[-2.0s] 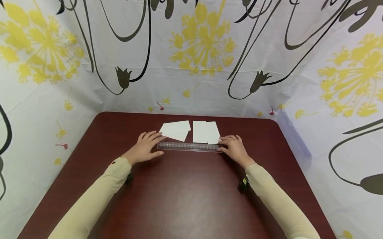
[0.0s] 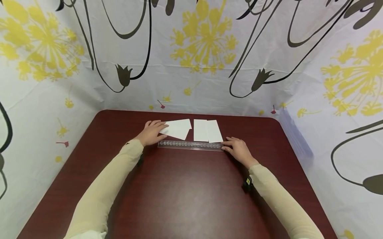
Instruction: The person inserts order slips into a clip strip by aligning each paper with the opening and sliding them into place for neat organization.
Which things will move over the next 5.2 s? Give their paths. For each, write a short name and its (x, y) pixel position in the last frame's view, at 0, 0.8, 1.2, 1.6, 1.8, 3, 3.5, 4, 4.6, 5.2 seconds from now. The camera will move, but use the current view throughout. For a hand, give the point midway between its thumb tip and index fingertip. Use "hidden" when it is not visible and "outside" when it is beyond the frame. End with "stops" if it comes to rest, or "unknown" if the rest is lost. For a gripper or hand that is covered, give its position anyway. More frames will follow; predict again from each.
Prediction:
left hand: (171, 131) (179, 127) stops

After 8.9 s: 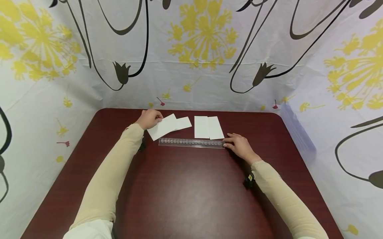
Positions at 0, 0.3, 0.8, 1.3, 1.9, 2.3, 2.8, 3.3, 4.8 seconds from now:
white paper order slip: (162, 127) (158, 128) (154, 130) (150, 134) (147, 138) (145, 143) (144, 146) (145, 149) (149, 153)
left hand: (166, 120) (160, 121) (152, 124) (148, 129) (144, 134) (142, 139) (140, 143) (141, 146) (145, 150)

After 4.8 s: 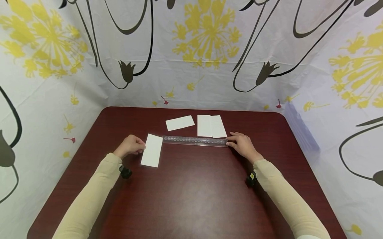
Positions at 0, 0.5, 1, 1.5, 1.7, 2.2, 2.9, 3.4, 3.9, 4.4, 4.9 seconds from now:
left hand: (149, 147) (149, 148) (151, 148) (152, 148) (152, 148) (153, 148) (153, 148) (153, 149) (152, 149) (152, 149) (161, 147)

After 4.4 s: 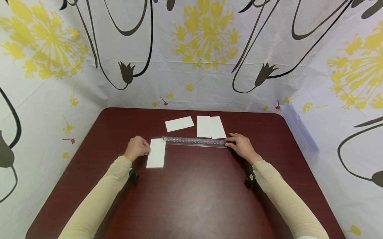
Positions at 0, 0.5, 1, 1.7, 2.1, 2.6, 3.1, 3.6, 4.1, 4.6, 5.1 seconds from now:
left hand: (152, 150) (160, 147) (165, 154) unknown

